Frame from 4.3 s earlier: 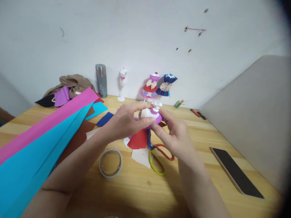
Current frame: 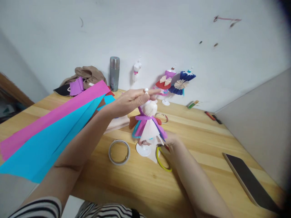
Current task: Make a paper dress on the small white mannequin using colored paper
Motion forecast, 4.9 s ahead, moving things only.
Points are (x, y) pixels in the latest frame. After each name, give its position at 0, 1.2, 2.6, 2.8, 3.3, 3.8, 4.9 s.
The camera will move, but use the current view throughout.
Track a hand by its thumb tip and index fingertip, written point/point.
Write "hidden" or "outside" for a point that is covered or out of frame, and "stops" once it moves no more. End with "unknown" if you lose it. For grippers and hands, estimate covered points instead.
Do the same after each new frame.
small white mannequin with multicolored paper dress: (148, 123) (132, 112) (141, 119) (141, 119) (146, 124) (148, 126) (150, 127)
scissors with red and yellow handles: hidden (160, 150) (175, 173) (166, 167) (161, 160) (158, 158) (162, 164)
left hand: (153, 93)/(157, 98) (139, 122)/(137, 129) (144, 133)/(140, 141) (144, 133)/(143, 139) (147, 139)/(146, 145) (148, 141)/(145, 148) (150, 144)/(148, 152)

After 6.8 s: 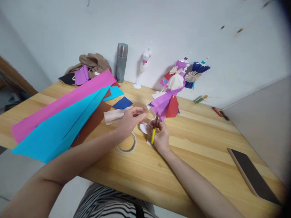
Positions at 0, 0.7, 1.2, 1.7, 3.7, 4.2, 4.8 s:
small white mannequin with multicolored paper dress: (166, 101) (160, 96) (160, 98) (150, 107) (151, 120) (152, 118) (153, 119)
scissors with red and yellow handles: (155, 129) (151, 123) (157, 128) (157, 142) hidden (175, 142) (177, 141)
left hand: (147, 114)/(147, 113) (151, 108)/(151, 110) (147, 119)/(149, 118) (151, 126)/(146, 131) (140, 132)/(133, 135) stops
right hand: (147, 124)/(150, 124) (148, 120)/(149, 119) (148, 125)/(151, 125) (143, 143)/(146, 138) unknown

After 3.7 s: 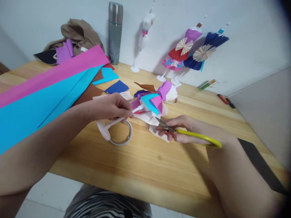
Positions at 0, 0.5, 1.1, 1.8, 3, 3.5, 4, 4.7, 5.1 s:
small white mannequin with multicolored paper dress: (150, 102) (152, 100) (153, 100) (153, 101) (156, 105) (156, 101) (157, 101) (157, 105) (157, 105)
scissors with red and yellow handles: hidden (182, 130) (183, 129) (187, 130) (185, 133) hidden hidden (186, 132) (186, 136)
left hand: (135, 118)/(125, 123) (134, 116)/(129, 121) (135, 116)/(127, 122) (137, 117)/(127, 122) (137, 119)/(130, 125) (138, 117)/(131, 123) (139, 118)/(131, 124) (139, 121)/(131, 127) (138, 121)/(131, 127)

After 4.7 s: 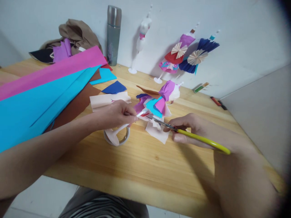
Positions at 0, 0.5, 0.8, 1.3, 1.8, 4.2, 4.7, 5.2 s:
small white mannequin with multicolored paper dress: (154, 104) (153, 104) (153, 102) (154, 101) (156, 104) (158, 112) stops
scissors with red and yellow handles: (182, 131) (181, 135) (184, 135) (187, 134) (190, 134) hidden hidden hidden

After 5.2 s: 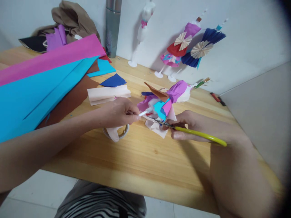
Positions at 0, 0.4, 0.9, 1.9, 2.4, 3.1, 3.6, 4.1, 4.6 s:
small white mannequin with multicolored paper dress: (159, 106) (159, 106) (158, 105) (157, 99) (159, 86) (145, 67) (181, 83) (183, 82) (187, 83)
scissors with red and yellow handles: hidden (178, 128) (179, 128) (176, 135) (166, 135) (154, 135) (155, 133) stops
left hand: (135, 118)/(125, 119) (136, 118)/(125, 120) (135, 117)/(125, 120) (138, 114)/(129, 121) (143, 110)/(140, 115) (136, 96)/(138, 106) (149, 102)/(149, 107) (153, 88)/(153, 97) (178, 99)/(165, 108)

